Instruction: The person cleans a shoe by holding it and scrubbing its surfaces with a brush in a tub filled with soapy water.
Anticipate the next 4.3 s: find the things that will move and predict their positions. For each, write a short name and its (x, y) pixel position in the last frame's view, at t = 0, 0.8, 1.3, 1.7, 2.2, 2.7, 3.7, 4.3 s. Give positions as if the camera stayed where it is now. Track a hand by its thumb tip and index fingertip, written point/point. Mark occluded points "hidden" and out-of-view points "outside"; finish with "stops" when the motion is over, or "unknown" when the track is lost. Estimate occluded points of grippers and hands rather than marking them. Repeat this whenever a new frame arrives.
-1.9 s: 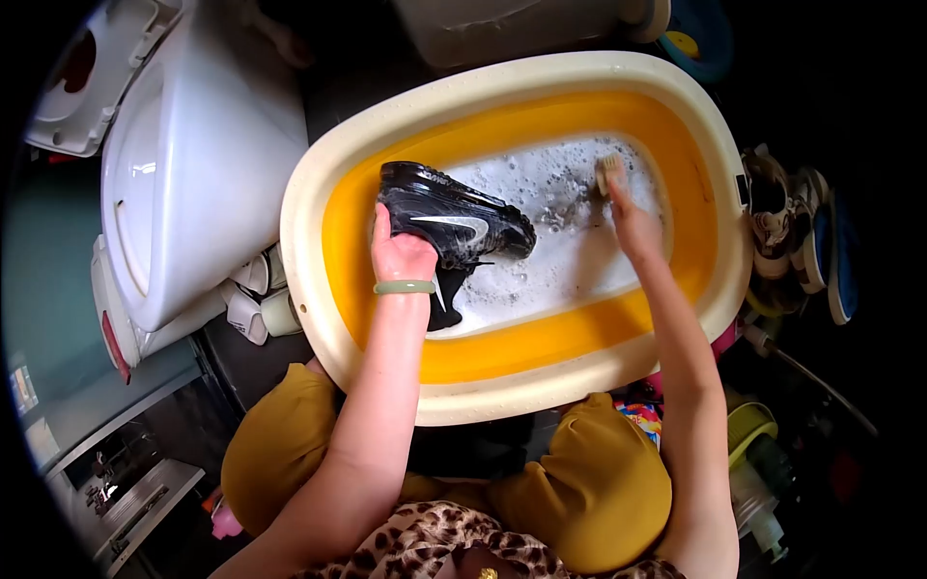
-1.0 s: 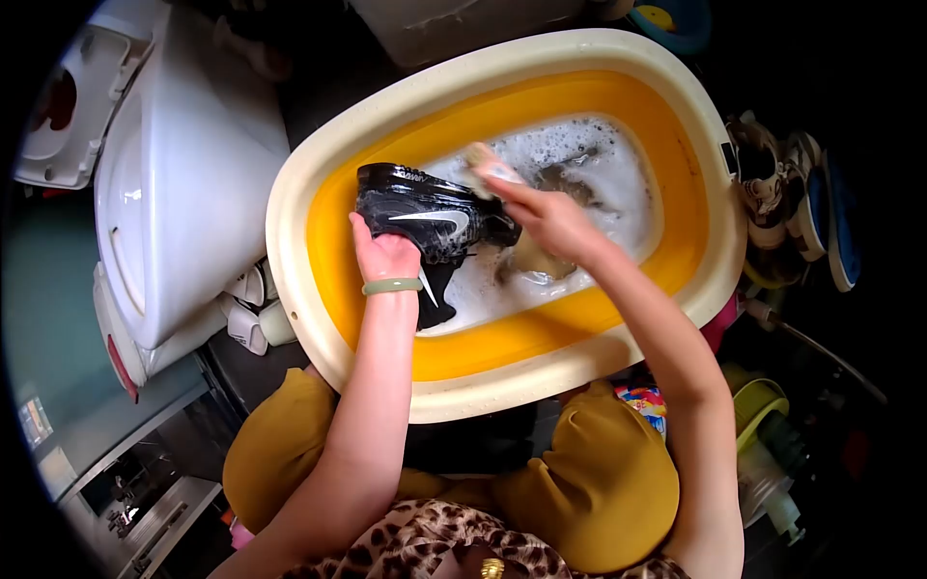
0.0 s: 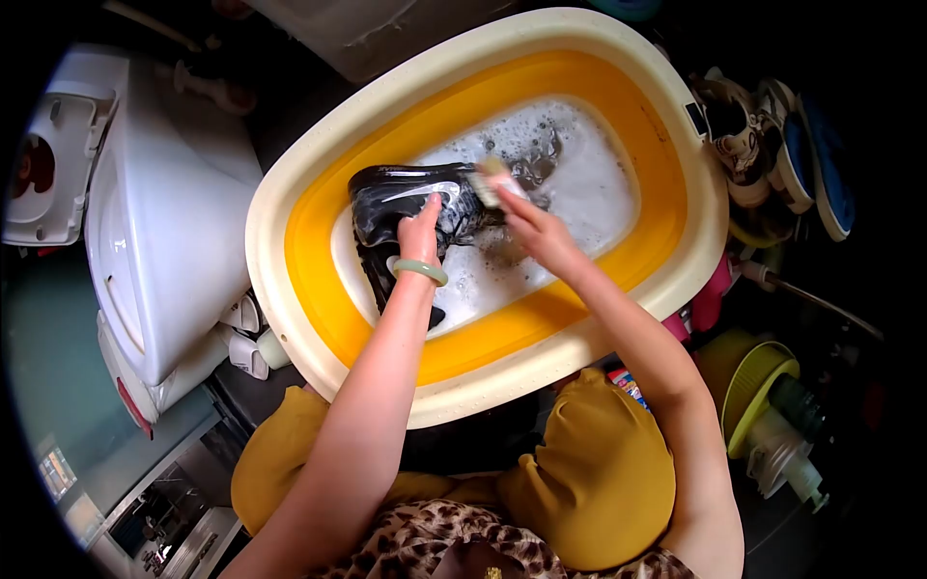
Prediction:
black sneaker with white swoosh: (420, 203) (502, 199) (490, 201) (468, 217) (467, 217) (478, 226) (495, 228) (506, 216)
pink scrubbing brush: (504, 188) (589, 162) (555, 200) (502, 281) (513, 268) (543, 192) (552, 168) (504, 251)
left hand: (422, 167)/(425, 177) (450, 178)/(467, 171) (492, 206)/(475, 210) (442, 190)/(452, 192) (439, 195)/(443, 199) (462, 219)/(443, 236) (495, 238)/(485, 222) (455, 209)/(476, 201)
right hand: (500, 197)/(489, 174) (576, 165)/(568, 141) (561, 208)/(544, 162) (532, 266)/(499, 235) (527, 256)/(494, 240) (546, 208)/(528, 183) (546, 179)/(537, 149) (522, 250)/(495, 220)

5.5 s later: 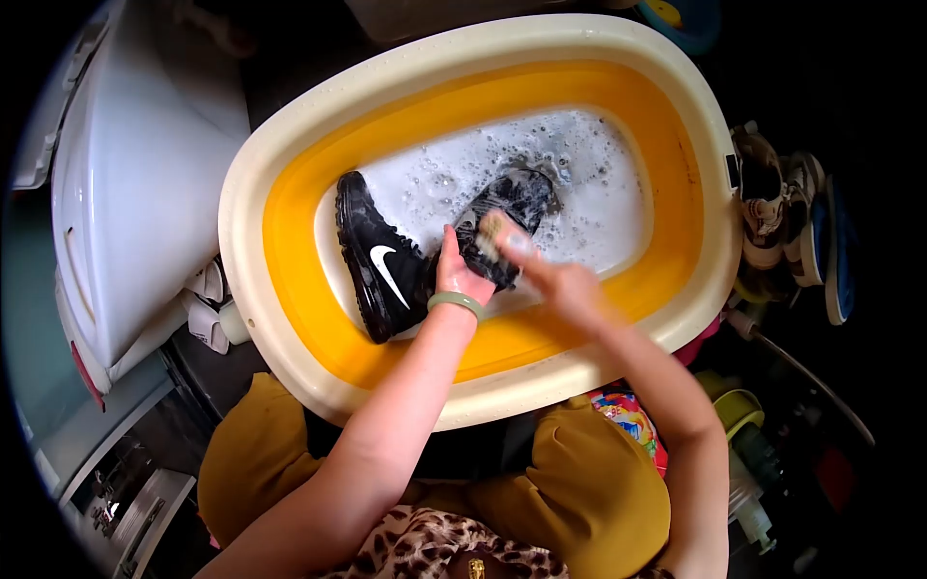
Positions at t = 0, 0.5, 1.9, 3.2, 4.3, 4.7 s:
black sneaker with white swoosh: (501, 221) (481, 214) (512, 184) (485, 214) (487, 200) (487, 198)
pink scrubbing brush: (516, 245) (549, 204) (558, 190) (514, 213) (497, 244) (488, 246)
left hand: (434, 200)/(471, 196) (426, 191)/(452, 181) (439, 188)/(475, 178) (413, 189)/(455, 178) stops
right hand: (524, 258)/(499, 227) (538, 205)/(540, 165) (538, 213)/(522, 187) (511, 217)/(487, 190) (499, 253)/(479, 224) (497, 249)/(471, 221)

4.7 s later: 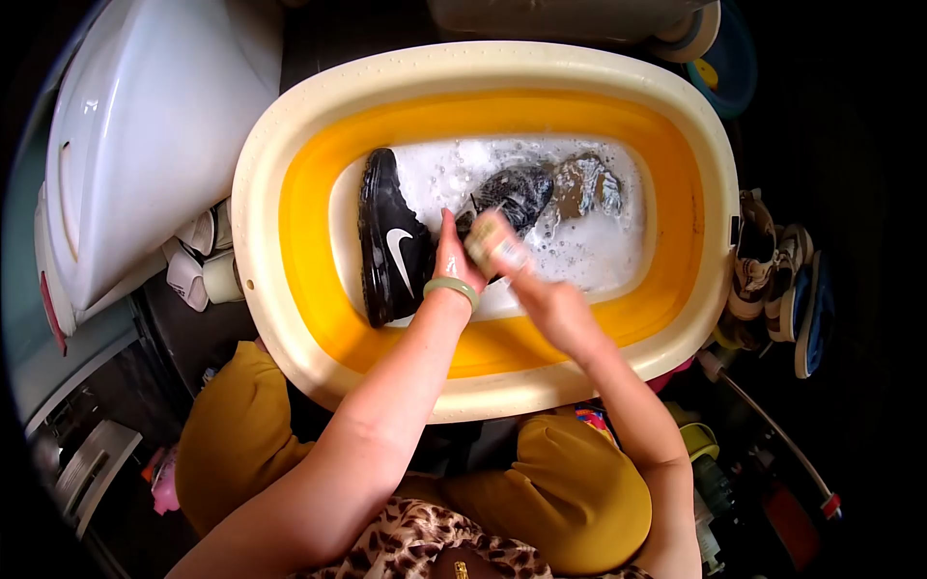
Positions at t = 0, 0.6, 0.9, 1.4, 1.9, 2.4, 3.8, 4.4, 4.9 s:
black sneaker with white swoosh: (504, 206) (494, 223) (497, 218) (500, 222) (510, 214) (508, 219) (515, 210) (538, 218) (545, 175)
pink scrubbing brush: (504, 253) (524, 200) (516, 221) (571, 240) (498, 228) (506, 239) (521, 241) (569, 266) (575, 263)
left hand: (434, 185)/(476, 187) (434, 182)/(475, 177) (435, 185)/(476, 181) (443, 188)/(472, 184) (441, 187)/(475, 184) (445, 184)/(481, 184) (498, 228)/(483, 203) (510, 209)/(524, 204) (527, 179)/(531, 157)
right hand: (511, 257)/(493, 227) (518, 210)/(504, 185) (515, 237)/(498, 207) (559, 246)/(560, 215) (502, 233)/(489, 199) (510, 248)/(493, 219) (515, 227)/(514, 209) (566, 250)/(554, 234) (577, 243)/(565, 247)

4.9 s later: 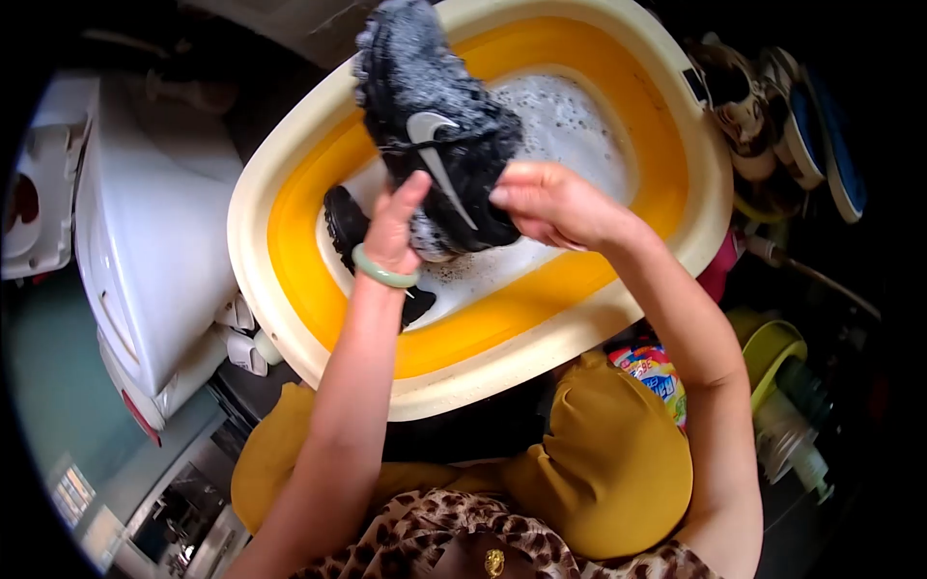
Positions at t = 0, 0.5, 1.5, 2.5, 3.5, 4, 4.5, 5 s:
black sneaker with white swoosh: (437, 133) (414, 135) (411, 119) (363, 159) (398, 146) (421, 162) (388, 153) (370, 160)
pink scrubbing brush: (500, 195) (483, 207) (485, 206) (486, 219) (479, 186) (502, 230) (504, 170) (506, 169)
left hand: (410, 148)/(425, 125) (392, 160)/(397, 124) (400, 163)/(373, 98) (343, 173)/(338, 139) (381, 170)/(359, 122) (404, 189)/(368, 119) (380, 174)/(334, 116) (349, 170)/(335, 135)
right hand: (491, 177)/(481, 186) (480, 189)/(457, 188) (480, 184)/(456, 191) (503, 214)/(483, 177) (457, 179)/(442, 165) (519, 219)/(488, 212) (519, 179)/(486, 162) (512, 189)/(490, 161)

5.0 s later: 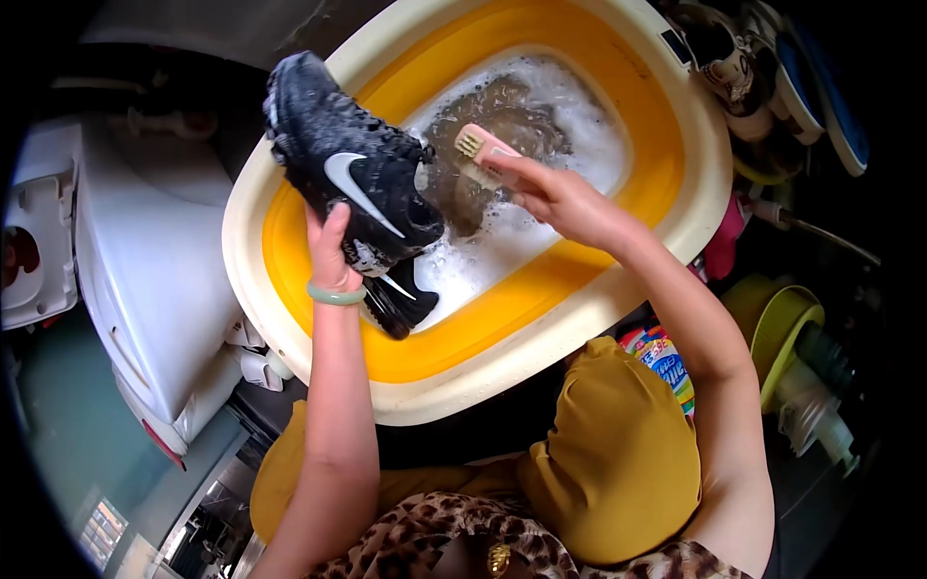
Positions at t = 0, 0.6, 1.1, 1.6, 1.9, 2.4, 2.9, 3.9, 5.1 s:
black sneaker with white swoosh: (355, 165) (395, 166) (404, 155) (443, 163) (400, 163) (376, 166) (376, 194) (402, 191) (401, 198)
pink scrubbing brush: (494, 156) (458, 189) (483, 229) (500, 226) (536, 102) (490, 172) (532, 143) (556, 164) (556, 164)
left hand: (333, 179)/(317, 145) (348, 186)/(373, 152) (373, 178)/(370, 137) (418, 197)/(377, 120) (399, 190)/(344, 127) (373, 185)/(329, 142) (320, 196)/(360, 163) (362, 215)/(392, 174) (360, 214)/(382, 178)
right hand: (503, 176)/(477, 150) (425, 177)/(410, 148) (461, 200)/(442, 193) (493, 208)/(482, 214) (524, 120)/(513, 79) (519, 170)/(480, 154) (538, 127)/(519, 108) (426, 171)/(383, 137) (453, 176)/(444, 185)

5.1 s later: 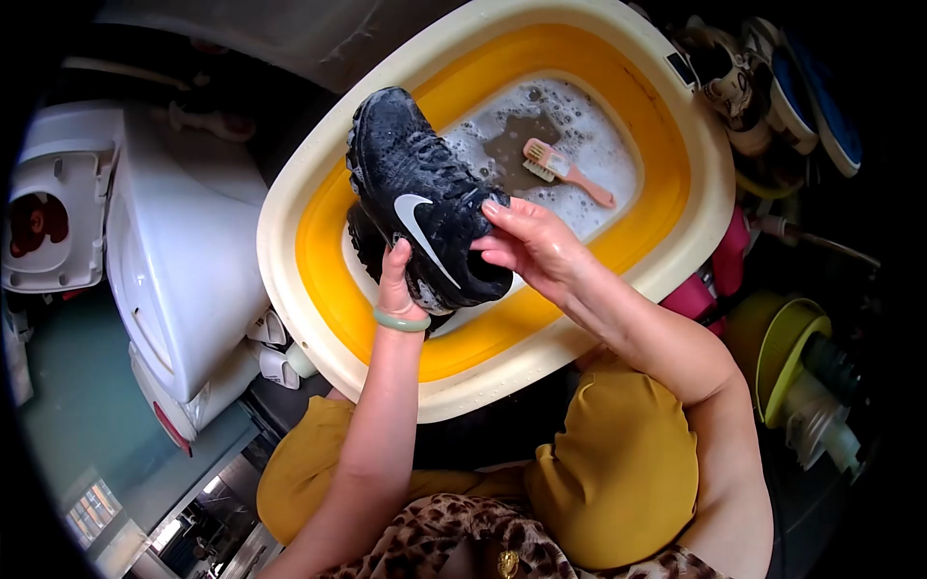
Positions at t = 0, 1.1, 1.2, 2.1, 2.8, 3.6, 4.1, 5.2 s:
black sneaker with white swoosh: (427, 203) (448, 211) (444, 208) (455, 187) (443, 169) (504, 179) (467, 178) (393, 259)
pink scrubbing brush: (566, 172) (533, 184) (537, 183) (518, 241) (540, 221) (562, 201) (586, 220) (635, 178)
left hand: (388, 216)/(409, 185) (403, 207)/(441, 188) (396, 206)/(431, 185) (421, 198)/(439, 178) (411, 181)/(421, 155) (492, 191)/(469, 142) (450, 221)/(404, 137) (340, 281)/(347, 221)
right hand: (475, 184)/(467, 192) (544, 171)/(544, 160) (550, 169)/(553, 160) (530, 236)/(502, 221) (485, 162)/(474, 145) (559, 202)/(542, 185) (596, 213)/(576, 197) (625, 168)/(602, 152)

